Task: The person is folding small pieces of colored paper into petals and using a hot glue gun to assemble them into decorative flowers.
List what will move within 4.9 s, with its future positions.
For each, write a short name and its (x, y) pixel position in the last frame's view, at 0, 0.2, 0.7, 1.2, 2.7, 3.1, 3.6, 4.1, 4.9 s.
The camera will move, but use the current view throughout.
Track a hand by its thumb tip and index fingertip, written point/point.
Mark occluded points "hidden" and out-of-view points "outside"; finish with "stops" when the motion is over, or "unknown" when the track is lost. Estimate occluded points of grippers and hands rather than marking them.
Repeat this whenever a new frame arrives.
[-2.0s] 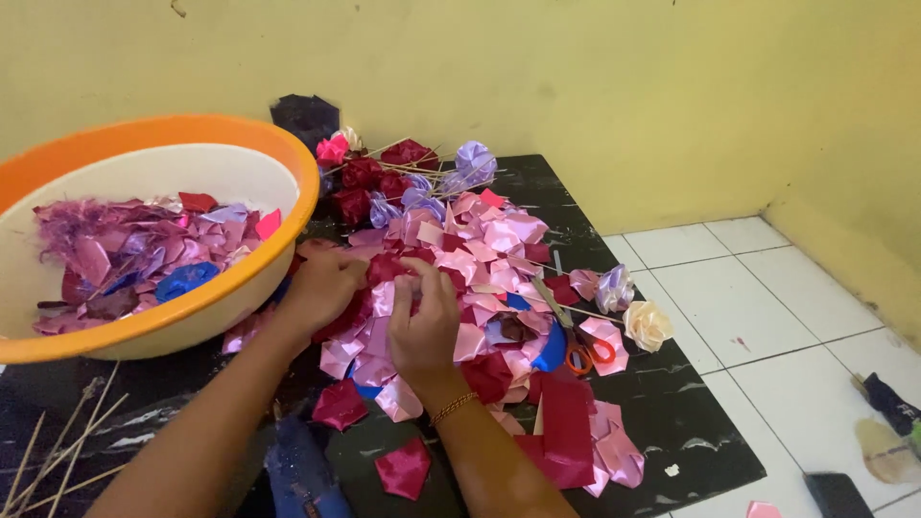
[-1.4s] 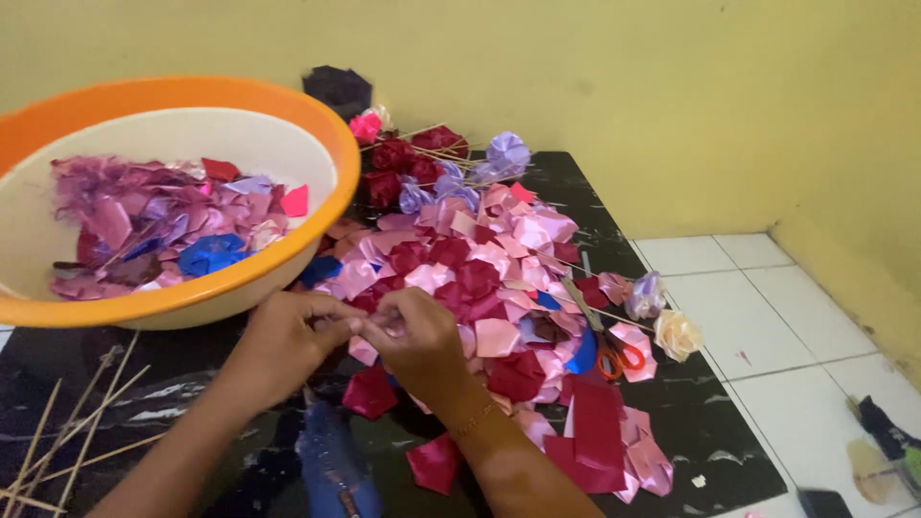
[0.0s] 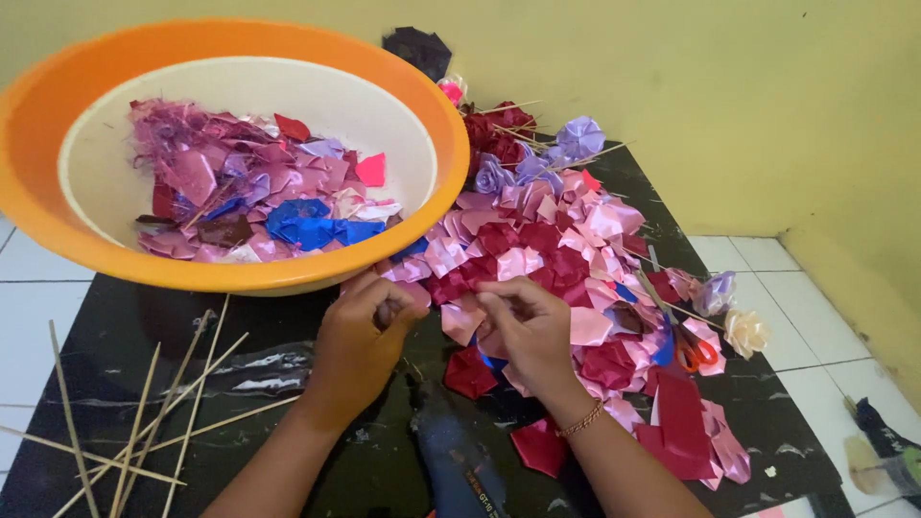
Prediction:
left hand: (429, 304)/(407, 325) (429, 294)/(396, 341) (448, 339)/(454, 331) (440, 339)/(443, 345) (425, 324)/(424, 312) (409, 317)/(407, 283) (437, 337)/(445, 316) (434, 328)/(442, 319) (419, 325)/(416, 329)
right hand: (482, 295)/(480, 287) (475, 299)/(480, 293) (450, 329)/(477, 319) (439, 330)/(469, 311) (474, 305)/(462, 298) (468, 314)/(468, 285) (480, 314)/(461, 284) (503, 314)/(453, 283) (538, 294)/(476, 284)

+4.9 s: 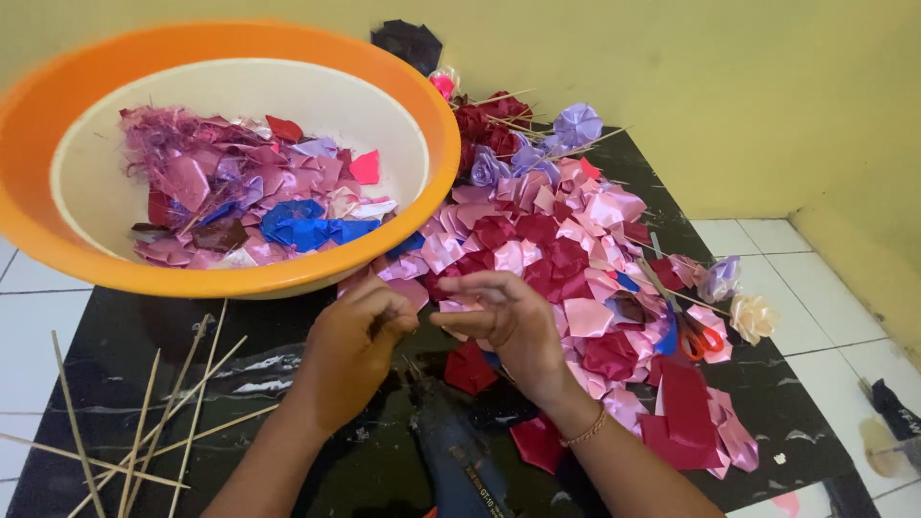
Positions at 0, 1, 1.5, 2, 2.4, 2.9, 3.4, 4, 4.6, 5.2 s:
dark red ribbon square (petal piece): (685, 404) (673, 393) (661, 362) (435, 309) (444, 317) (462, 333) (447, 342) (456, 349) (465, 366) (460, 369)
left hand: (409, 325)/(407, 329) (409, 316)/(399, 337) (408, 312)/(388, 344) (432, 340)/(434, 301) (430, 323)/(412, 343) (425, 329)/(442, 324) (430, 339)/(429, 341) (438, 338)/(441, 344) (444, 349)/(449, 345) (446, 346)/(453, 346)
right hand: (529, 291)/(466, 282) (665, 418)/(691, 387) (685, 370)/(674, 362) (463, 309)/(453, 292) (458, 331)/(473, 302) (480, 322)/(481, 329) (470, 340)/(465, 332) (466, 342)/(463, 322) (459, 350)/(466, 298) (465, 340)/(466, 311)

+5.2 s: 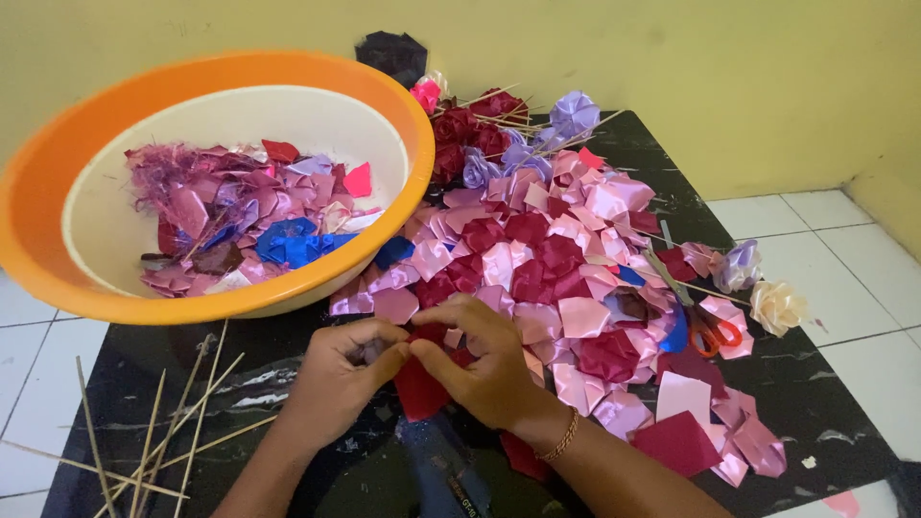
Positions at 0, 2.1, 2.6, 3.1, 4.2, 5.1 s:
dark red ribbon square (petal piece): (420, 377) (383, 350) (376, 346) (380, 351) (388, 375) (393, 370)
blue hot glue gun: (450, 470) (450, 470) hidden hidden (537, 442) (534, 443)
left hand: (409, 354)/(417, 353) (365, 338)/(366, 322) (357, 330)/(363, 312) (360, 331)/(366, 320) (372, 348)/(378, 349) (374, 351)/(383, 346)

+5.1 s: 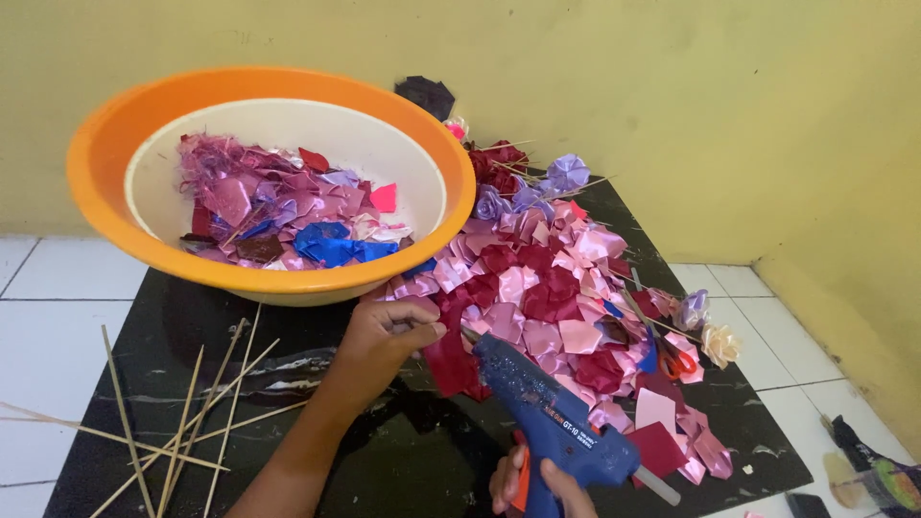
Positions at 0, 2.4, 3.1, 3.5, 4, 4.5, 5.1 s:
dark red ribbon square (petal piece): (450, 350) (450, 349) (462, 366) (464, 372) (463, 377) (469, 379) (471, 381)
blue hot glue gun: (554, 422) (480, 449) stops
left hand: (437, 332)/(441, 329) (436, 327)/(441, 325) (455, 349)/(458, 352) (455, 355)/(459, 362) stops
right hand: (549, 458)/(517, 453) (548, 491)/outside (470, 331)/(474, 329) (491, 304)/(474, 344) (477, 344)/(471, 344) (479, 340)/(473, 342) (476, 333)/(475, 340)

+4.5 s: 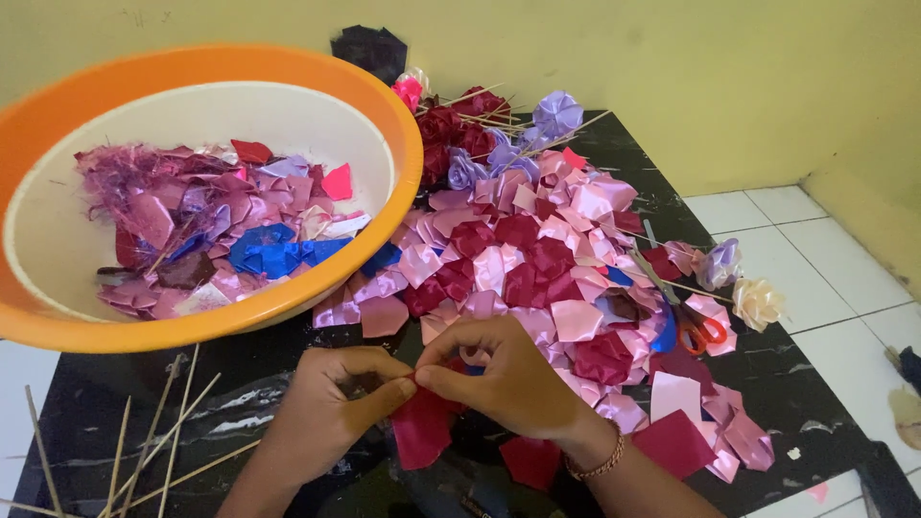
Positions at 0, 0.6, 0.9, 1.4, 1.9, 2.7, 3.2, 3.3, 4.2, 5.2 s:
dark red ribbon square (petal piece): (422, 424) (424, 427) (418, 429) (413, 426) (421, 420) (403, 413) (419, 406) (420, 407) (398, 334) (405, 330)
left hand: (411, 390)/(418, 395) (409, 390)/(416, 395) (404, 389)/(409, 397) (403, 385)/(410, 391) (405, 390)/(415, 397) (389, 378)/(395, 388) (398, 392)/(410, 397) (401, 394)/(410, 399) (382, 354)/(395, 342) (405, 371)/(412, 348)
right hand: (424, 380)/(420, 380) (419, 371)/(422, 377) (415, 379)/(428, 383) (425, 375)/(422, 380) (424, 383)/(426, 379) (431, 359)/(435, 371) (419, 378)/(423, 372) (421, 376)/(420, 373) (412, 370)/(415, 338) (419, 361)/(406, 349)

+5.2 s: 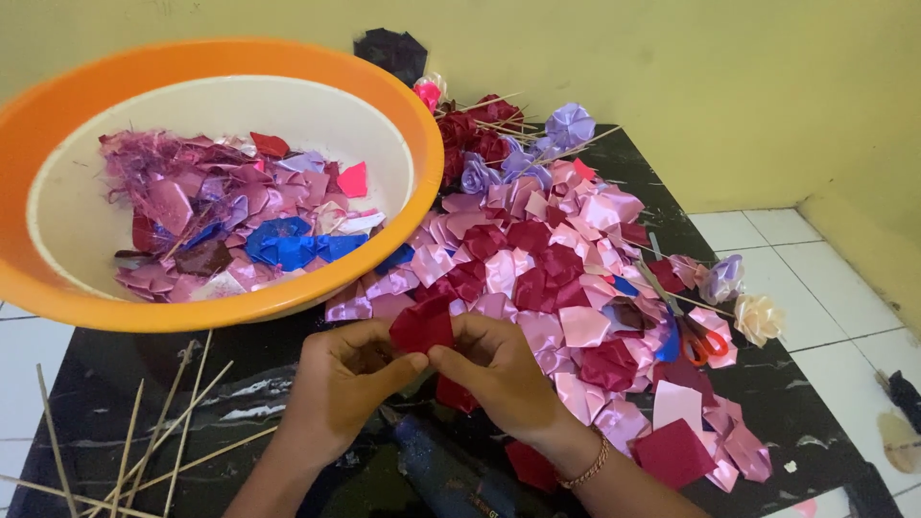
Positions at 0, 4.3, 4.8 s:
dark red ribbon square (petal piece): (422, 327) (418, 360) (409, 350)
left hand: (421, 365)/(427, 344) (407, 376)/(402, 375) (395, 368)/(395, 365)

